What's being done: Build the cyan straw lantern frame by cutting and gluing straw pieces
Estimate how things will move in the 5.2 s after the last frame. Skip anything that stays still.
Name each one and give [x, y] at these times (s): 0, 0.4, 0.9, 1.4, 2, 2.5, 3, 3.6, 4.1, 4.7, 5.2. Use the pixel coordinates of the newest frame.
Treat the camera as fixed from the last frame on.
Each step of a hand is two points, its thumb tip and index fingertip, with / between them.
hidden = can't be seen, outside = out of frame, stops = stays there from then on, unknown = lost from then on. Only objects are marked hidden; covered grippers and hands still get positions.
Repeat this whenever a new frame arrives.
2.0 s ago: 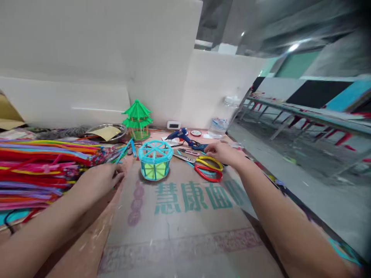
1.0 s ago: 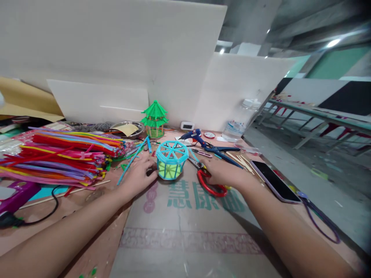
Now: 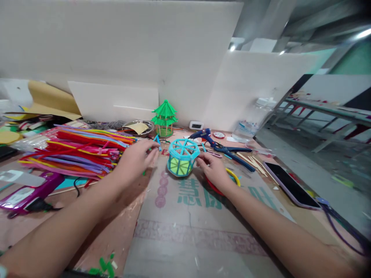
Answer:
short cyan straw piece: hidden hidden hidden hidden hidden hidden [187, 163] [196, 175] stops
left hand: [157, 151]/[160, 149] [151, 158]/[144, 160] [151, 161]/[147, 161] [150, 161]/[147, 161] [150, 162]/[147, 164] [161, 154]/[157, 154] [189, 159]/[195, 174] [197, 185]/[199, 180] [199, 183]/[199, 184] [198, 180]/[198, 180] [197, 182]/[198, 186]
right hand: [197, 159]/[194, 162] [216, 147]/[214, 149] [229, 150]/[227, 151] [232, 152]/[229, 152] [231, 161]/[233, 158] [231, 167]/[230, 164] [212, 177]/[204, 170] [214, 178]/[206, 175] [205, 183]/[198, 180] stops

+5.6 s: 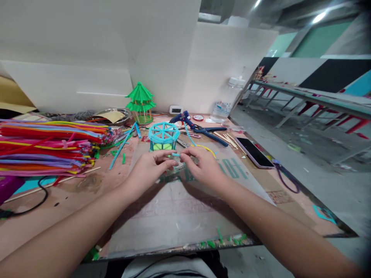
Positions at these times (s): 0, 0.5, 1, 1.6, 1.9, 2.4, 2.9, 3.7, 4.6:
left hand: [176, 161]/[179, 153] [176, 163]/[179, 154] [176, 159]/[180, 158] [173, 155]/[175, 162] [176, 158]/[178, 159] [176, 158]/[176, 160] [174, 158]/[176, 163] [176, 159]/[178, 157] [175, 157]/[176, 158]

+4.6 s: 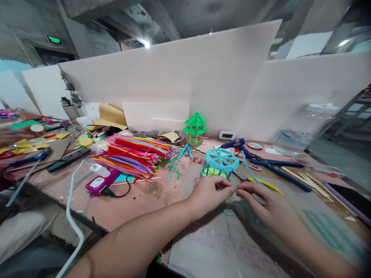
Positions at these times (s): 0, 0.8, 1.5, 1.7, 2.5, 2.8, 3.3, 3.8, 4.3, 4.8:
short cyan straw piece: [235, 191] [235, 189] [236, 190] [234, 188] [234, 183] [233, 183] [238, 184] [234, 186] [236, 188] [234, 178]
left hand: [236, 189]/[236, 190] [234, 188]/[235, 192] [236, 190]/[237, 190] [232, 185]/[233, 189] [230, 181]/[231, 182] [230, 182]/[232, 184] [235, 187]/[236, 186] [231, 183]/[233, 182] [234, 186]/[233, 187] [234, 180]/[230, 183]
right hand: [240, 191]/[237, 190] [240, 192]/[236, 192] [241, 192]/[237, 195] [240, 191]/[235, 191] [236, 188]/[234, 188] [237, 189]/[234, 188] [243, 186]/[241, 191] [238, 191]/[237, 193] [240, 190]/[237, 189] [244, 184]/[236, 177]

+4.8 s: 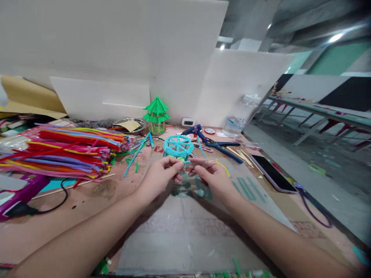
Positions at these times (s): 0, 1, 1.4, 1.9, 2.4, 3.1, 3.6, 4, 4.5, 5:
short cyan straw piece: [187, 162] [188, 167] [188, 166] [189, 166] [188, 169] [176, 163] [178, 165] [178, 163] [181, 169] [182, 160]
thin wooden stick: [196, 161] [204, 166] [202, 164] [206, 166] [204, 166] [233, 152] hidden hidden hidden hidden
left hand: [186, 164]/[184, 167] [190, 171]/[189, 168] [191, 171]/[189, 166] [187, 167]/[187, 169] [188, 170]/[187, 173] [178, 164]/[174, 168] [181, 168]/[177, 172] [181, 164]/[176, 172] [179, 167]/[179, 170] [172, 156]/[175, 147]
right hand: [194, 166]/[189, 161] [192, 167]/[192, 167] [194, 165]/[194, 165] [189, 170]/[191, 166] [189, 168]/[191, 170] [229, 152]/[232, 146] [201, 149]/[201, 147] [201, 150]/[198, 149] [185, 168]/[183, 169] [182, 160]/[181, 168]

